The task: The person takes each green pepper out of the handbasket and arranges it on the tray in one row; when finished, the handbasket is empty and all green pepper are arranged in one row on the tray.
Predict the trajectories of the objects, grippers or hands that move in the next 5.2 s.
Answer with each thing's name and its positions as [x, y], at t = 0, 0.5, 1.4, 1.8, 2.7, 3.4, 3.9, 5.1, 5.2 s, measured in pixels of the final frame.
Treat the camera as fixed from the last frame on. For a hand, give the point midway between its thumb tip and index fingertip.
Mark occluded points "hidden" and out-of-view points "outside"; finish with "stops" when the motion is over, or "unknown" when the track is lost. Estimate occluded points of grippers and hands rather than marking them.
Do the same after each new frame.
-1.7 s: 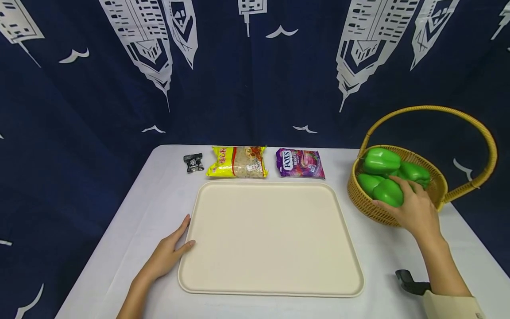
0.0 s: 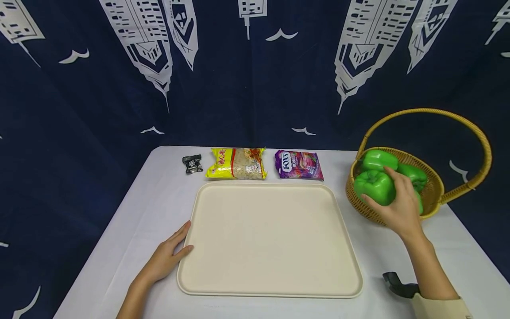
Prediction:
green bell pepper: [374, 187] [344, 183] [249, 196] [218, 193] [200, 191] stops
right hand: [379, 183] [351, 183] [254, 193] [223, 189] [204, 188] [260, 169] [361, 156] [378, 160] [381, 160]

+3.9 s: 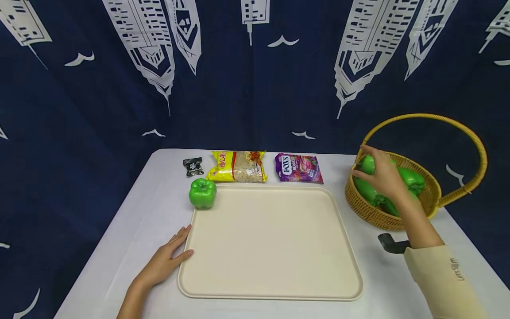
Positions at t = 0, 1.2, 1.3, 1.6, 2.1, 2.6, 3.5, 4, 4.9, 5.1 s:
green bell pepper: [377, 166] [376, 164] [377, 163] [370, 167] [355, 170] [345, 174] [303, 179] [261, 187] [231, 193] [229, 193]
right hand: [361, 159] [377, 163] [380, 163] [379, 167] [365, 171] [351, 174] [306, 178] [264, 187] [236, 188] [233, 188]

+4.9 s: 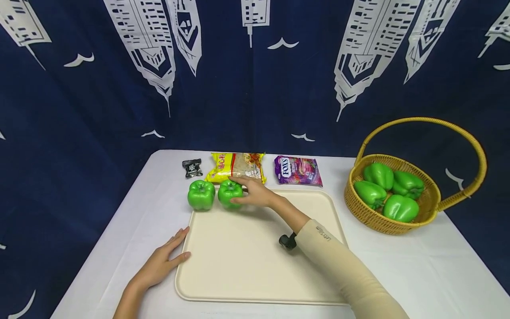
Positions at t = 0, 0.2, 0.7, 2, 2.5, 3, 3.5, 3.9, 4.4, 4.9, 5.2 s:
green bell pepper: [370, 193] [370, 193] [370, 193] [370, 193] [370, 193] [370, 191] [371, 192] [374, 189] [380, 187] [373, 181] [355, 179]
right hand: [235, 189] [232, 189] [229, 189] [320, 180] [380, 183] [380, 191] [379, 193] [382, 188] [388, 183] [380, 179] [358, 176]

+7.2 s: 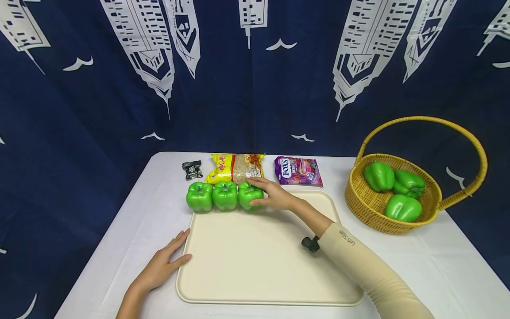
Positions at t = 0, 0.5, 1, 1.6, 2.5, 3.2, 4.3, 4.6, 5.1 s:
green bell pepper: [403, 208] [403, 208] [403, 208] [403, 208] [403, 208] [400, 203] [396, 201] [397, 201] [401, 197]
right hand: [253, 192] [253, 193] [253, 194] [293, 191] [407, 197] [403, 197] [403, 195] [405, 195] [409, 192]

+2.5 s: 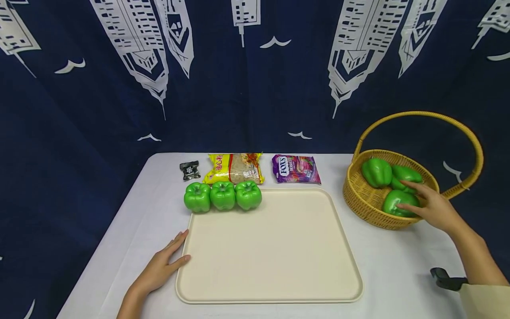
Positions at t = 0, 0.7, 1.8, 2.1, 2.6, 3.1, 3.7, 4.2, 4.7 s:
green bell pepper: [400, 204] [395, 200] [392, 198] [392, 198] [395, 193] stops

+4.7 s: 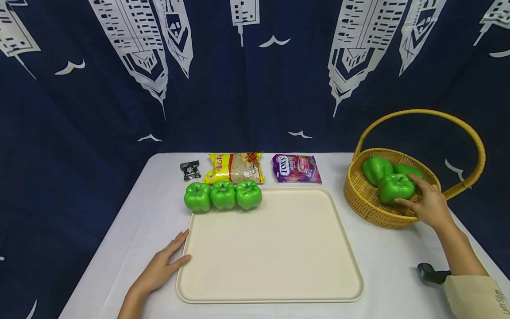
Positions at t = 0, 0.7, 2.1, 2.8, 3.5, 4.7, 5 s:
green bell pepper: [396, 189] [396, 180] [285, 188] [274, 193] stops
right hand: [408, 186] [406, 181] [291, 185] [280, 189] [279, 189] [368, 156] [378, 152]

